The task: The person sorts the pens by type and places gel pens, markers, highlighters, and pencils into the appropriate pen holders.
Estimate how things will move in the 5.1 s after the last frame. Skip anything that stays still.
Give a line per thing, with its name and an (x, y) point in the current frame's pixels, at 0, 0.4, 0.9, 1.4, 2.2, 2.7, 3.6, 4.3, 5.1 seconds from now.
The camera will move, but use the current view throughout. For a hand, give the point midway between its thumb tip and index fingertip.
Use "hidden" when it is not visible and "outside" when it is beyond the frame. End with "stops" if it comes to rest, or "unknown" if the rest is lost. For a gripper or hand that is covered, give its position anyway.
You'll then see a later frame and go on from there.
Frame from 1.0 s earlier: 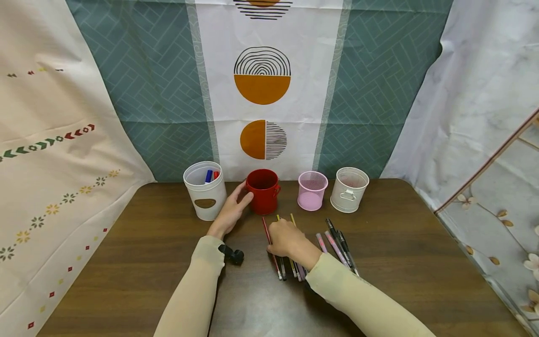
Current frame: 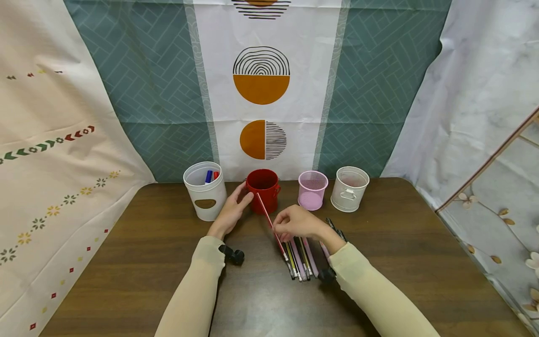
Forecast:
red pencil: (273, 227) (276, 196) (281, 160) (273, 150) (267, 162) (264, 177) stops
yellow pencil: (290, 253) (290, 253) (290, 253) (290, 253) (290, 253) (290, 253) (290, 253) (282, 247) (278, 245)
right hand: (272, 231) (274, 204) (277, 168) (271, 156) (265, 166) (274, 165) (287, 223) (284, 240) (281, 244)

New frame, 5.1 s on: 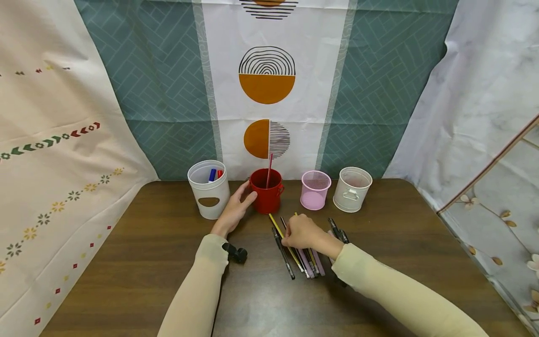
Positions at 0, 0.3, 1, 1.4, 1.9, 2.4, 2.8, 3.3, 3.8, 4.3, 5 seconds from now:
yellow pencil: (286, 242) (285, 235) (284, 213) (285, 192) (288, 163) (279, 149) (273, 151) (272, 162) (269, 175) stops
right hand: (284, 243) (286, 236) (282, 216) (284, 197) (286, 169) (276, 152) (271, 153) (269, 162) (273, 162) (281, 190) (292, 237)

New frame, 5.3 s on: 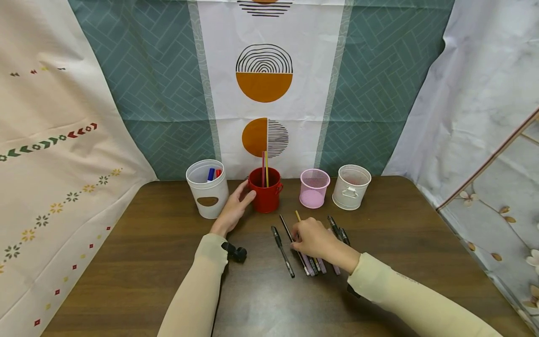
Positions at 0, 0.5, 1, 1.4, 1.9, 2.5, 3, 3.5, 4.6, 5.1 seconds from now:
black pencil: (294, 244) (292, 244) (290, 240) (289, 227) (289, 208) (292, 172) (287, 152) (280, 147) (271, 170) (267, 173)
right hand: (291, 244) (292, 248) (291, 243) (290, 232) (287, 212) (290, 180) (285, 160) (277, 153) (272, 161) (286, 172)

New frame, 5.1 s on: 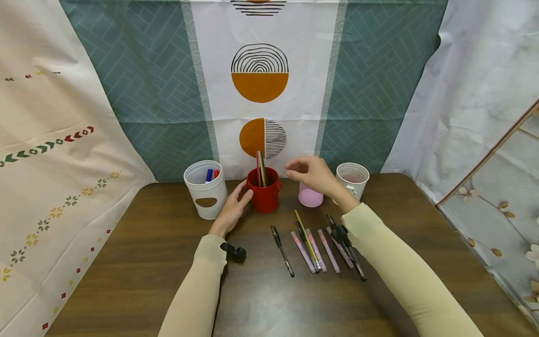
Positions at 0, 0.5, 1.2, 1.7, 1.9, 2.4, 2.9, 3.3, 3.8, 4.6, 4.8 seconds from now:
yellow pencil: (307, 241) (307, 241) (307, 241) (307, 241) (308, 240) (305, 241) (303, 235) (301, 224) (300, 209) (297, 183) (296, 174)
right hand: (284, 172) (299, 198) (304, 219) (304, 232) (305, 235) (305, 241) (304, 238) (301, 227) (298, 214) (295, 188) (294, 178)

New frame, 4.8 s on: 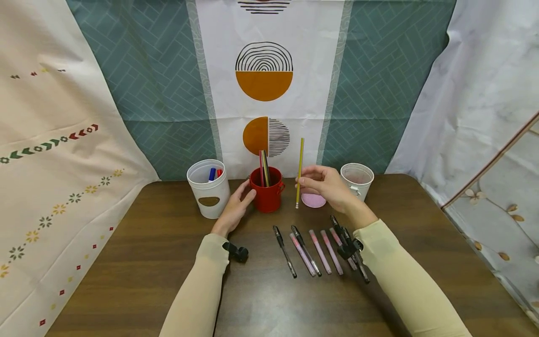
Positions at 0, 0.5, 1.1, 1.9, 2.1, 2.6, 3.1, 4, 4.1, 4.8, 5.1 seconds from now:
yellow pencil: (300, 173) (297, 152) (282, 141) (275, 156) (274, 161) (269, 172) stops
right hand: (297, 178) (294, 158) (280, 146) (272, 158) (273, 160) (280, 158) (300, 154) (334, 168) (334, 169) (326, 178) (322, 181)

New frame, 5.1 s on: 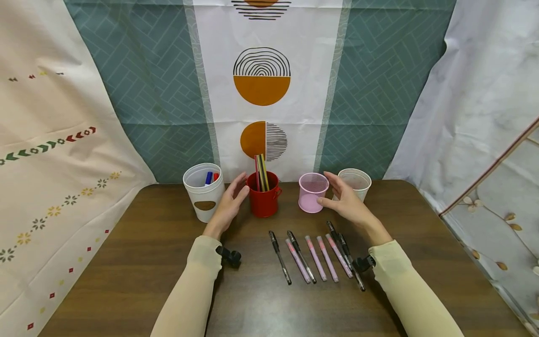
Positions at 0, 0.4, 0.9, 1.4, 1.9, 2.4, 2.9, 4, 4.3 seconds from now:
black gel pen: (280, 257) (280, 257) (280, 257) (280, 257) (280, 257) (281, 258) (274, 257) (278, 217) (277, 210)
left hand: (244, 181) (244, 173) (255, 179) (270, 235) (272, 254) (273, 257) (269, 252) (277, 215) (276, 210)

